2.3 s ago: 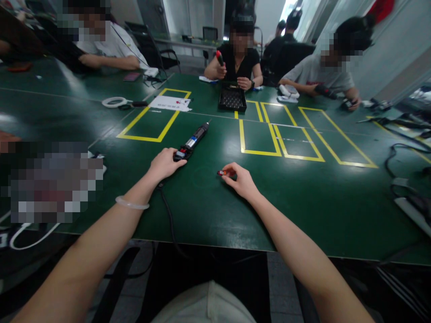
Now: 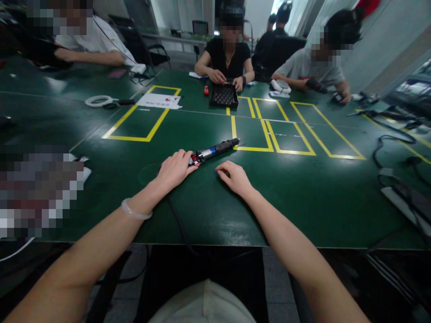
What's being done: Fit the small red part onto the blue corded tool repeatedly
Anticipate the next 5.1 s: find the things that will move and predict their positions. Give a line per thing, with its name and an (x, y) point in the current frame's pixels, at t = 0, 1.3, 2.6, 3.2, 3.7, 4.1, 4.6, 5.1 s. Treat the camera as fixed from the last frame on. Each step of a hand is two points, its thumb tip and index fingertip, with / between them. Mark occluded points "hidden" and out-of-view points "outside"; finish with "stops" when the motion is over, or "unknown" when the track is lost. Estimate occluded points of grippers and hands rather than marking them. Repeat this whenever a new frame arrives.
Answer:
blue and black corded tool: (211, 151) (129, 130) (128, 130) (128, 130) (128, 130) (128, 130) (128, 130) (133, 132)
small red part: (194, 159) hidden (204, 179) (210, 175) stops
left hand: (197, 167)/(192, 156) (132, 148)/(123, 140) (208, 178)/(212, 168) (207, 177)/(208, 175) (208, 178)/(209, 174) (205, 171)/(204, 171) (137, 149)/(114, 148) (140, 151)/(124, 149)
right hand: (219, 172)/(216, 173) (219, 173)/(216, 175) (207, 183)/(206, 178) (210, 176)/(210, 174) (210, 177)/(211, 174) (210, 178)/(211, 175) (211, 179)/(212, 176) (212, 181)/(213, 177)

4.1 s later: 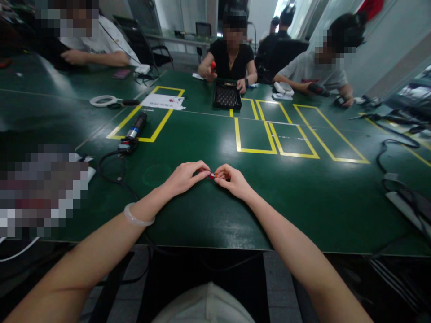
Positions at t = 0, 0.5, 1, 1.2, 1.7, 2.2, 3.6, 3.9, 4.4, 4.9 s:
blue and black corded tool: (134, 131) (134, 131) (140, 132) (154, 134) (198, 144) (224, 159) (212, 152) (178, 141) (138, 133) (136, 133)
small red part: (212, 175) (213, 176) (213, 178) (213, 177) (215, 174) (218, 172) (194, 160) (163, 150) hidden hidden
left hand: (210, 173)/(208, 173) (141, 149)/(118, 148) (144, 151)/(128, 149) (157, 153)/(144, 149) (192, 164)/(184, 154) (213, 180)/(209, 166) (198, 170)/(192, 160) (171, 157)/(160, 153) (138, 147)/(117, 148) (134, 145)/(125, 143)
right hand: (214, 180)/(216, 176) (216, 181)/(217, 177) (216, 183)/(217, 179) (217, 182)/(217, 178) (217, 179)/(219, 175) (219, 178)/(222, 175) stops

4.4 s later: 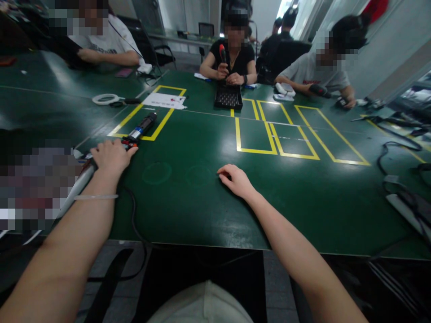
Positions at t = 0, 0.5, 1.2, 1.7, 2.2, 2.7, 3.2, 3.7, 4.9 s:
blue and black corded tool: (139, 131) (137, 130) (139, 131) (139, 131) (139, 131) (139, 131) (139, 131) (139, 131) (207, 152)
small red part: hidden hidden (191, 156) (208, 181) (214, 174) stops
left hand: (139, 145)/(118, 146) (135, 143)/(126, 141) (191, 153)/(193, 152) (212, 182)/(212, 175) (213, 181)/(215, 174) (215, 179)/(214, 172) (210, 172)/(211, 170) (143, 149)/(120, 148) (200, 171)/(196, 160)
right hand: (221, 176)/(218, 176) (221, 177)/(218, 177) (219, 176)/(216, 175) (212, 185)/(210, 180) (215, 176)/(217, 175) (215, 174)/(217, 174) (214, 178)/(216, 174) (216, 177)/(218, 174) (218, 176)/(219, 174)

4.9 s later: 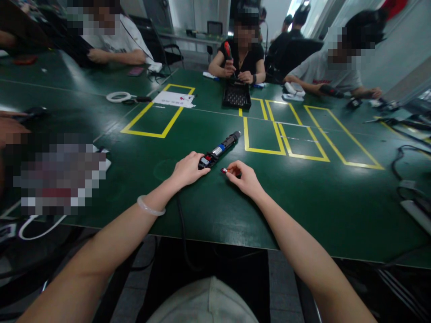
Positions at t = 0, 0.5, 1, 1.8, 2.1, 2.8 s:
blue and black corded tool: (220, 150) (232, 158) (233, 159) (224, 149) (191, 137) (151, 128)
small red part: (224, 170) (225, 172) (221, 167) (205, 156) (175, 144) hidden
left hand: (209, 169)/(204, 158) (218, 178)/(215, 166) (222, 177)/(216, 165) (209, 164)/(202, 155) (183, 150)/(172, 145) (154, 139)/(138, 135)

